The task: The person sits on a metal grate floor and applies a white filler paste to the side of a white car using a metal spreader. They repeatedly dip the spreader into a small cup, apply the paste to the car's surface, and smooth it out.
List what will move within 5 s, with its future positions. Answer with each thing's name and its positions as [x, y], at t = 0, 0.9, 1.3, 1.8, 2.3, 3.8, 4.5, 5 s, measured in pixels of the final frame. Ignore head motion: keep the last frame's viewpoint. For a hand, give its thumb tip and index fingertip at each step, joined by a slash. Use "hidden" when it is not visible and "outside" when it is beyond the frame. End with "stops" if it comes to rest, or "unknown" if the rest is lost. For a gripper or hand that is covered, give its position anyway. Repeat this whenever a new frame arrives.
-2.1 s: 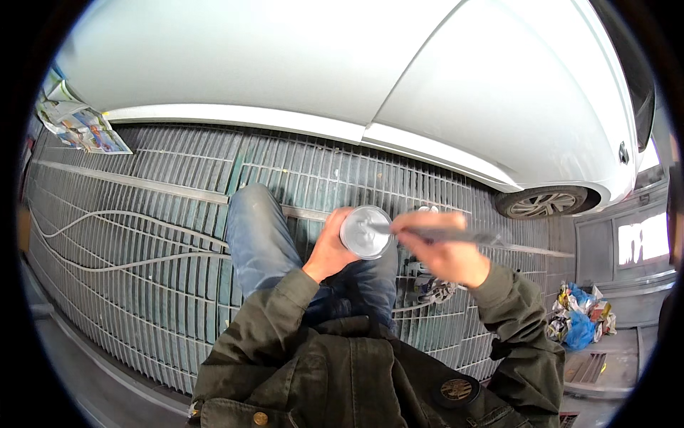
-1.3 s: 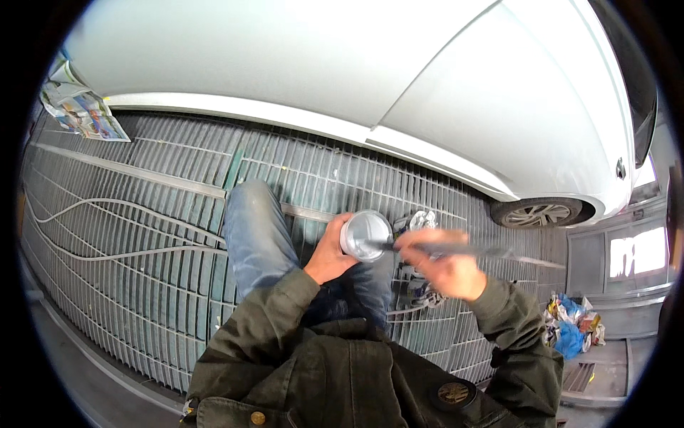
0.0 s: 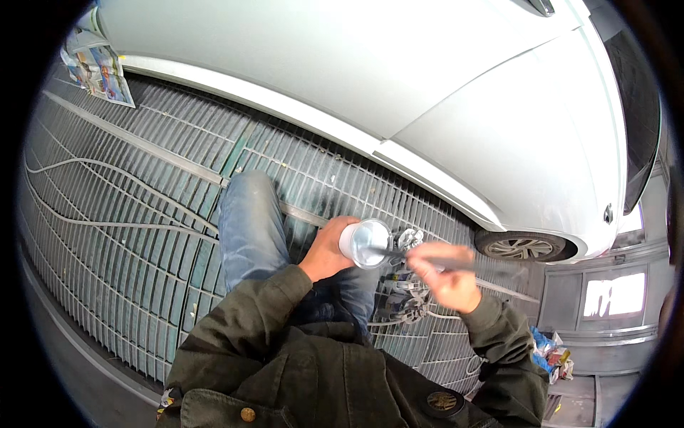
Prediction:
clear plastic cup of white paint: [367, 243] [372, 244] [373, 240] [373, 240] [374, 241] [462, 109] [455, 110] [455, 111]
slotted metal mixing stick: [430, 260] [450, 258] [456, 256] [448, 253] [445, 259] [549, 76] [550, 56] [547, 54]
left hand: [362, 259]/[360, 224] [366, 256]/[363, 222] [368, 253]/[365, 216] [369, 254]/[366, 218] [367, 261]/[370, 224] [471, 135]/[455, 107] [466, 136]/[452, 111] [465, 138]/[455, 113]
right hand: [417, 260]/[414, 253] [417, 263]/[415, 261] [423, 260]/[421, 252] [416, 256]/[414, 251] [416, 261]/[411, 257] [539, 78]/[534, 99] [564, 46]/[553, 57] [565, 41]/[554, 52]

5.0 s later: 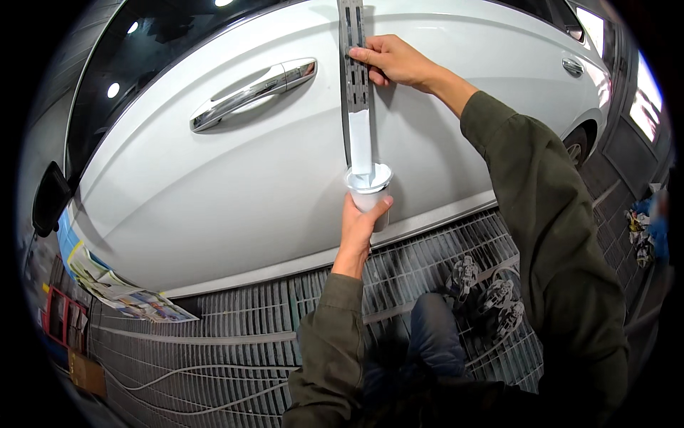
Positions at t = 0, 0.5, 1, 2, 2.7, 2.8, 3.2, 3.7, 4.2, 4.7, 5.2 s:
clear plastic cup of white paint: [368, 187] [367, 181] [369, 175] [367, 194] [385, 305] [381, 298] [396, 293] [396, 311] [407, 299] [404, 302] [412, 300]
slotted metal mixing stick: [357, 80] [367, 102] [376, 87] [363, 105] [359, 226] [377, 225] [408, 238] [390, 253] [422, 270] [425, 278] [422, 294]
left hand: [389, 199]/[372, 184] [390, 191]/[374, 180] [389, 186]/[372, 176] [387, 217]/[368, 196] [387, 339]/[393, 296] [389, 329]/[386, 288] [409, 303]/[381, 281] [401, 342]/[403, 303] [417, 315]/[389, 288] [415, 318]/[392, 297] [420, 330]/[412, 296]
right hand: [349, 53]/[359, 69] [364, 106]/[377, 120] [372, 78]/[384, 96] [356, 104]/[368, 117] [369, 174]/[368, 252] [391, 174]/[378, 242] [437, 192]/[404, 232] [407, 198]/[398, 264] [454, 246]/[424, 280] [467, 250]/[432, 283] [476, 242]/[441, 296]

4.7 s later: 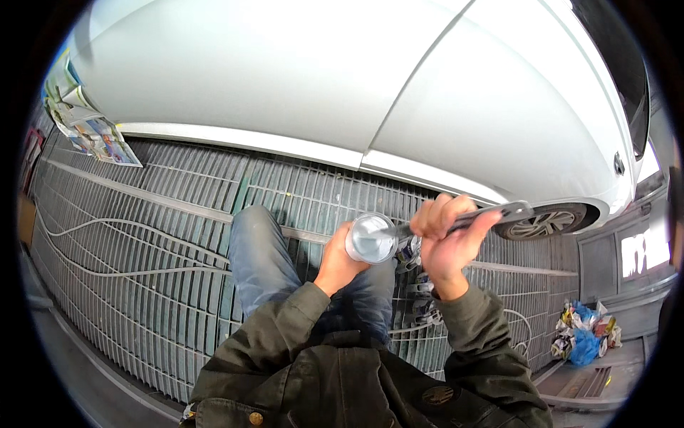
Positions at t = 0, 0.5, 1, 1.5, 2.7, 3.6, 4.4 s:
clear plastic cup of white paint: [371, 239] [385, 241] [379, 230] [383, 235] [369, 238] [367, 259] [373, 238]
slotted metal mixing stick: [438, 225] [441, 238] [444, 185] [461, 207] [435, 240] [436, 184] [441, 220]
left hand: [372, 261]/[361, 227] [378, 277]/[386, 237] [379, 264]/[381, 221] [389, 265]/[390, 223] [375, 258]/[361, 225] [350, 293]/[381, 253] [375, 260]/[363, 218]
right hand: [498, 222]/[440, 234] [528, 218]/[458, 252] [505, 145]/[448, 185] [517, 198]/[436, 231] [483, 237]/[420, 245] [491, 146]/[432, 209] [477, 210]/[427, 231]

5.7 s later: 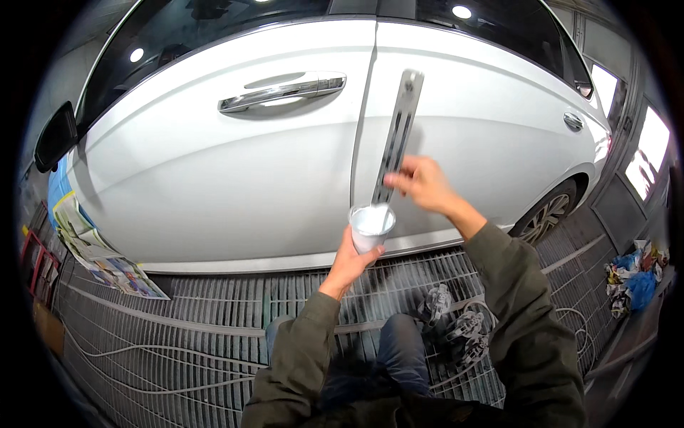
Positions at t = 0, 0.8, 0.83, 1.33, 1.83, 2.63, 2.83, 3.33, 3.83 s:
clear plastic cup of white paint: [371, 227] [369, 191] [368, 191] [366, 192] [366, 191] [366, 190] [365, 217] [289, 308] [241, 356]
slotted metal mixing stick: [397, 148] [383, 119] [387, 108] [375, 130] [378, 93] [377, 108] [360, 148] [275, 240] [202, 297]
left hand: [384, 249]/[365, 220] [387, 205]/[361, 184] [385, 207]/[359, 185] [384, 208]/[357, 186] [383, 209]/[356, 186] [384, 210]/[358, 186] [381, 239]/[365, 212] [313, 329]/[292, 302] [275, 371]/[244, 348]
right hand: [389, 181]/[393, 182] [378, 142]/[382, 146] [379, 138]/[383, 143] [374, 143]/[382, 149] [376, 95]/[382, 105] [370, 105]/[378, 115] [376, 170]/[381, 174] [451, 302]/[452, 309] [445, 300]/[441, 307]

